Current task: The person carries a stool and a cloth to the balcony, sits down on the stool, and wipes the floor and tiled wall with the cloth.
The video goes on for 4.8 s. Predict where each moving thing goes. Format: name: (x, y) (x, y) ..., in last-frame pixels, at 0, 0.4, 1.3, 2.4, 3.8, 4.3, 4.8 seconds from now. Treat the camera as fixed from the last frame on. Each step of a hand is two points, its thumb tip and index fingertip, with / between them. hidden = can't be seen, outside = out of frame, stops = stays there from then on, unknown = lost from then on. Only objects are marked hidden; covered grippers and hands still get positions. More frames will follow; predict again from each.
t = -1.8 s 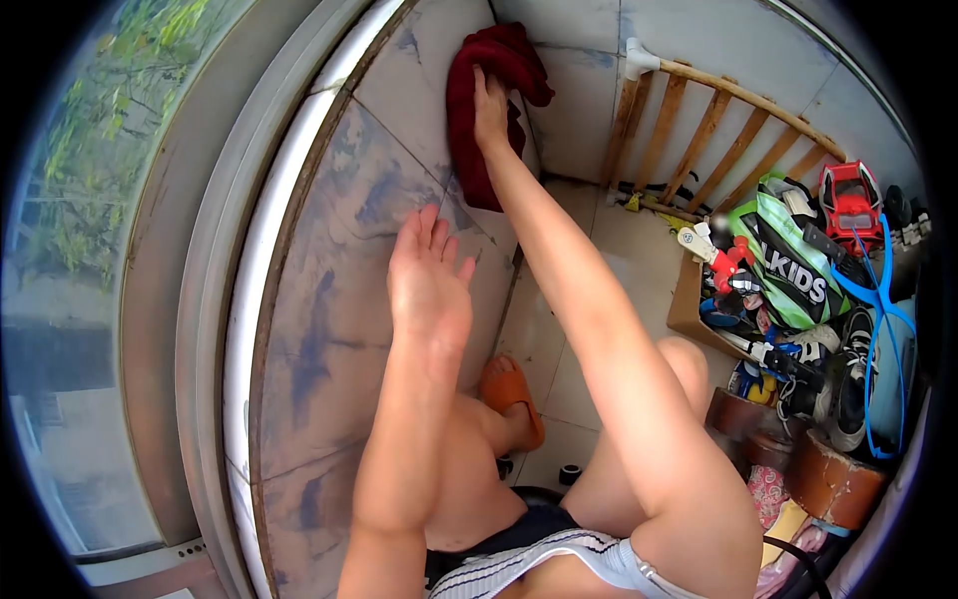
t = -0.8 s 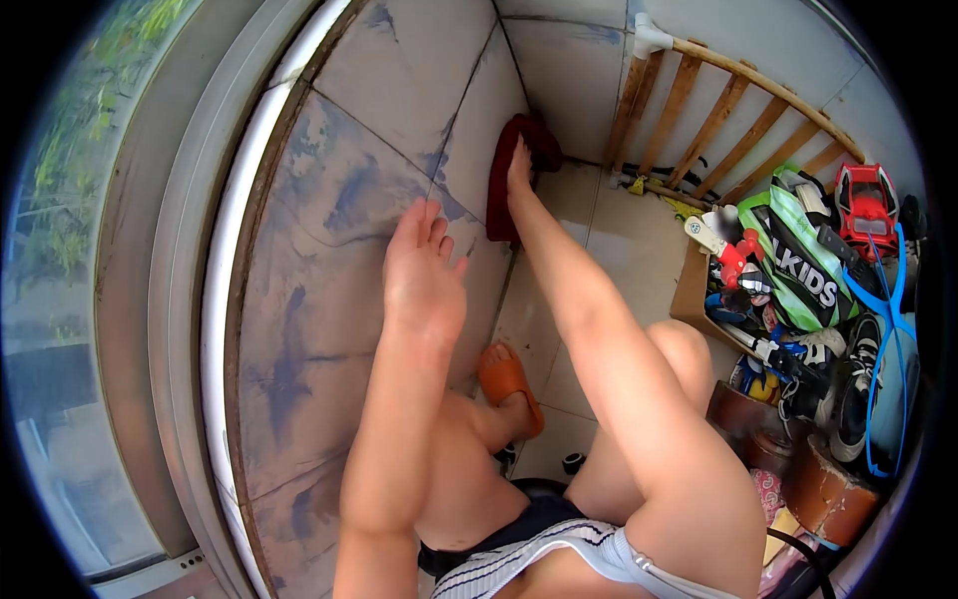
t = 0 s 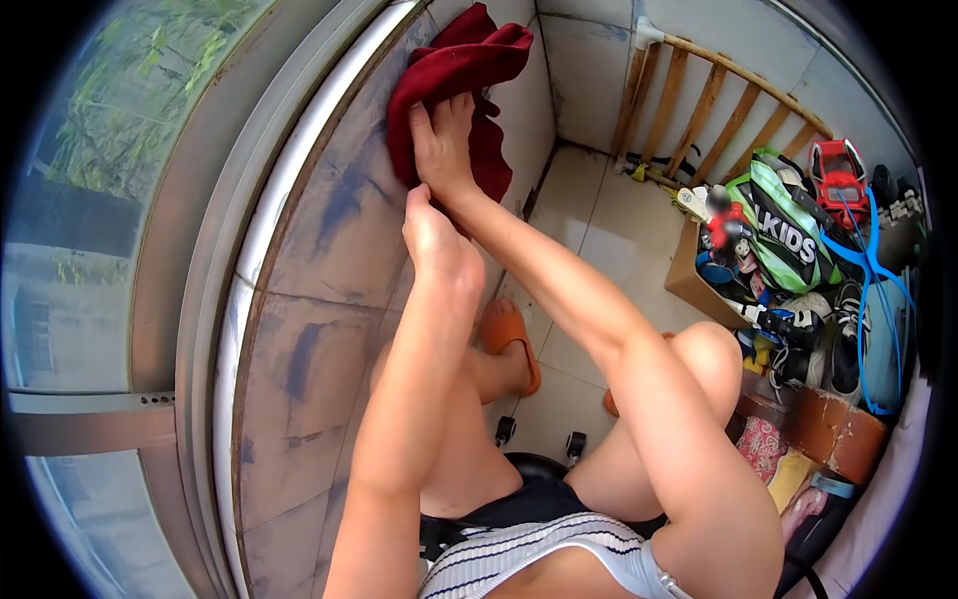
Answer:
dark red cloth: (454, 90) (472, 194) (414, 259) (484, 183) (468, 188) (484, 280) (458, 282)
left hand: (427, 180)/(444, 180) (416, 233)/(422, 250) (378, 337)/(410, 316) (421, 228)/(432, 230) (376, 278)/(405, 273) (363, 355)/(389, 339) (357, 352)/(386, 339)
right hand: (415, 105)/(428, 76) (467, 161)/(461, 168) (377, 258)/(380, 235) (470, 165)/(466, 164) (456, 160)/(459, 161) (482, 258)/(485, 257) (456, 261)/(442, 257)

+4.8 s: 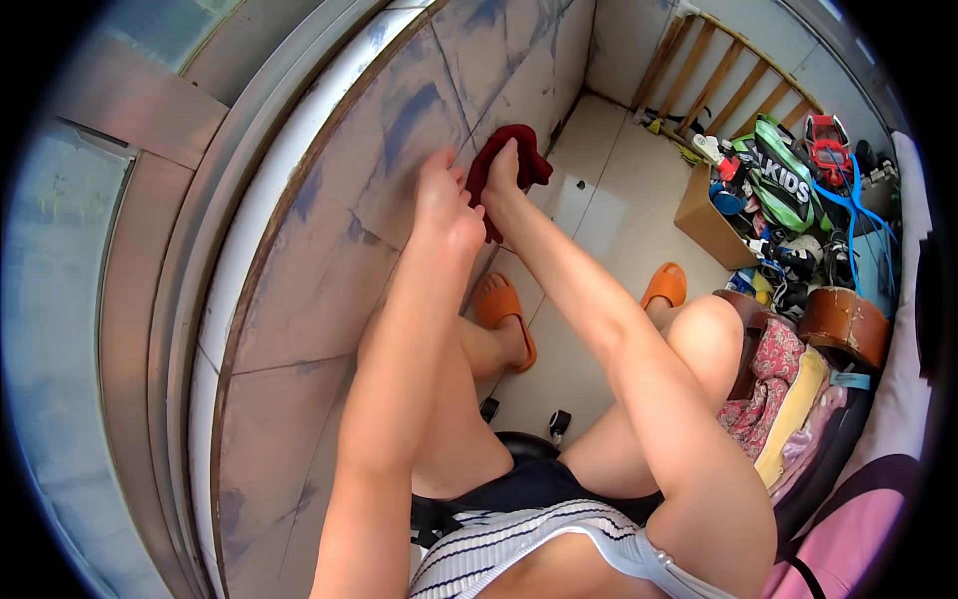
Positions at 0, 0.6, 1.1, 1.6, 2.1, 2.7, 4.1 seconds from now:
dark red cloth: (507, 162) (438, 178) (373, 295) (378, 303) (361, 293) (457, 209) (479, 230)
left hand: (449, 147)/(460, 165) (389, 233)/(418, 212) (343, 322)/(379, 298) (334, 350)/(361, 315) (325, 352)/(359, 316) (352, 313)/(383, 299) (410, 296)/(421, 293)
right hand: (513, 137)/(492, 140) (398, 232)/(390, 206) (332, 347)/(342, 309) (338, 335)/(360, 296) (312, 349)/(308, 309) (443, 176)/(448, 163) (485, 202)/(480, 198)

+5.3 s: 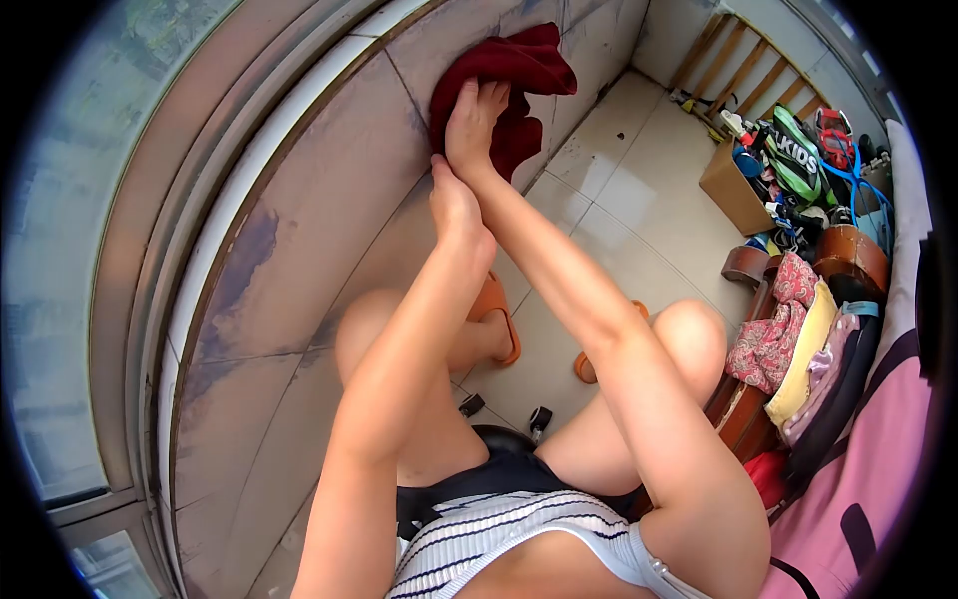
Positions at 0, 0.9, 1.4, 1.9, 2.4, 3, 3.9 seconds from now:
dark red cloth: (498, 87) (357, 220) (360, 269) (272, 359) (373, 236) (334, 197) (202, 319)
left hand: (435, 155)/(459, 163) (336, 307)/(374, 284) (313, 330)/(358, 317) (270, 375)/(301, 346) (283, 360)/(324, 333) (293, 334)/(334, 311) (277, 359)/(313, 338)
right hand: (467, 79)/(482, 63) (285, 247)/(292, 196) (323, 280)/(346, 276) (255, 388)/(258, 348) (332, 235)/(359, 217) (280, 222)/(294, 188) (179, 341)/(179, 318)

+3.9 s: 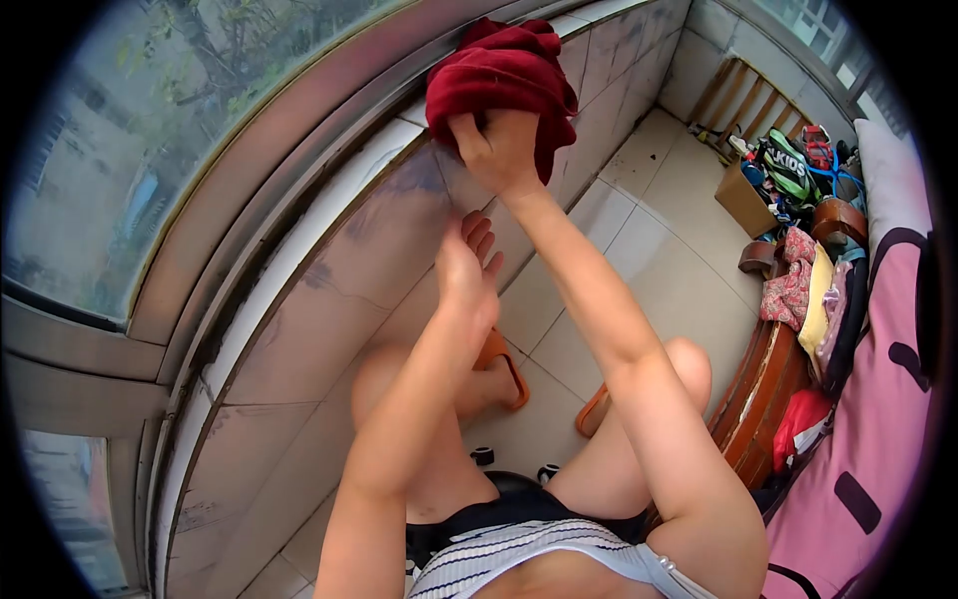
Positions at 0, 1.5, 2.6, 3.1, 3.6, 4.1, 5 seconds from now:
dark red cloth: (501, 90) (395, 216) (494, 200) (454, 272) (513, 240) (550, 179) (568, 182)
left hand: (452, 216)/(480, 213) (406, 300)/(436, 298) (441, 261)/(457, 264) (469, 304)/(472, 302) (477, 267)/(473, 268) (485, 252)/(485, 251) (504, 232)/(501, 235)
right hand: (442, 108)/(446, 95) (359, 267)/(351, 226) (466, 191)/(465, 178) (419, 284)/(422, 242) (507, 230)/(511, 227) (530, 158)/(526, 148) (578, 155)/(570, 157)

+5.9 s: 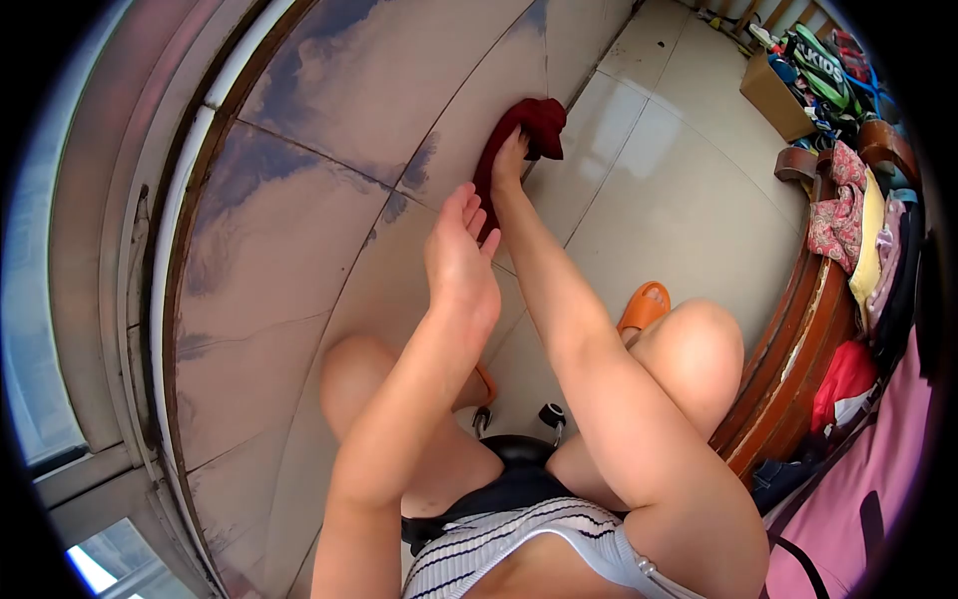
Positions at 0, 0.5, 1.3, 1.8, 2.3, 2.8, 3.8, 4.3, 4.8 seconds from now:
dark red cloth: (518, 141) (479, 216) (429, 238) (327, 370) (350, 386) (345, 311) (283, 404) (397, 328) (447, 246)
left hand: (459, 194)/(470, 188) (389, 282)/(411, 261) (349, 447)/(372, 402) (284, 416)/(302, 384) (311, 457)/(343, 429) (282, 443)/(308, 412) (298, 439)/(318, 418) (306, 438)/(325, 410) (315, 443)/(339, 415)
right hand: (517, 122)/(524, 119) (483, 189)/(483, 182) (399, 235)/(408, 210) (308, 395)/(295, 370) (326, 419)/(338, 395) (305, 323)/(310, 295) (262, 429)/(251, 405) (373, 329)/(391, 306) (437, 221)/(452, 195)

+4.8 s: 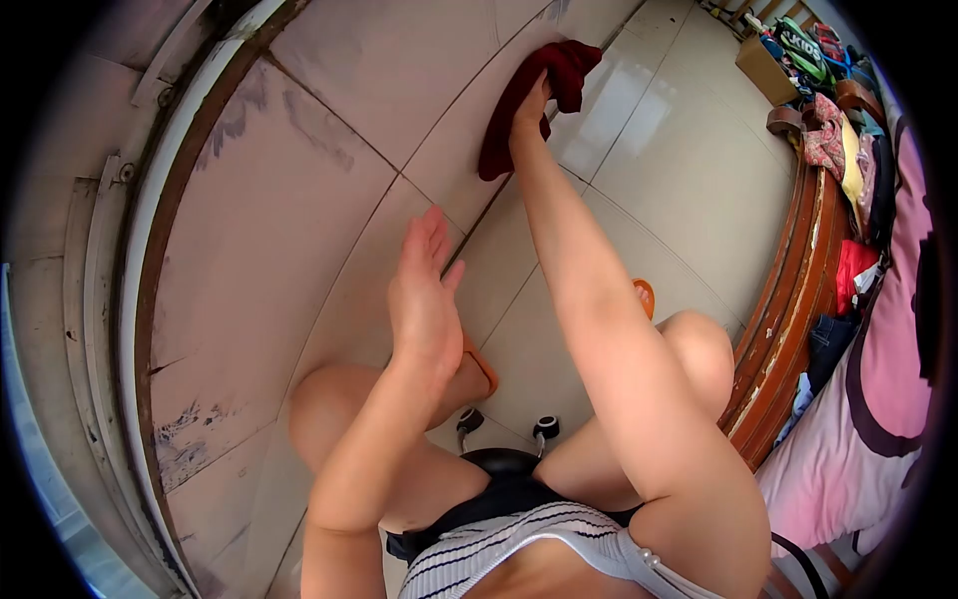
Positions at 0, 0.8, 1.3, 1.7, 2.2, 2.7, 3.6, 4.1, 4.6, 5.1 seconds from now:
dark red cloth: (539, 96) (538, 128) (483, 214) (455, 176) (349, 252) (304, 335) (319, 355) (319, 401) (325, 384) (276, 330)
left hand: (414, 225)/(435, 215) (422, 203)/(439, 205) (408, 215)/(411, 224) (368, 289)/(373, 284) (314, 383)/(342, 359) (267, 372)/(307, 328) (279, 453)/(322, 422) (278, 459)/(311, 421) (289, 432)/(331, 395) (246, 466)/(273, 410)
right hand: (544, 62)/(546, 58) (534, 108)/(534, 107) (487, 180)/(476, 181) (434, 178)/(453, 151) (298, 311)/(300, 276) (278, 367)/(265, 336) (314, 391)/(322, 376) (305, 430)/(298, 408) (290, 402)/(286, 371) (238, 357)/(237, 326)

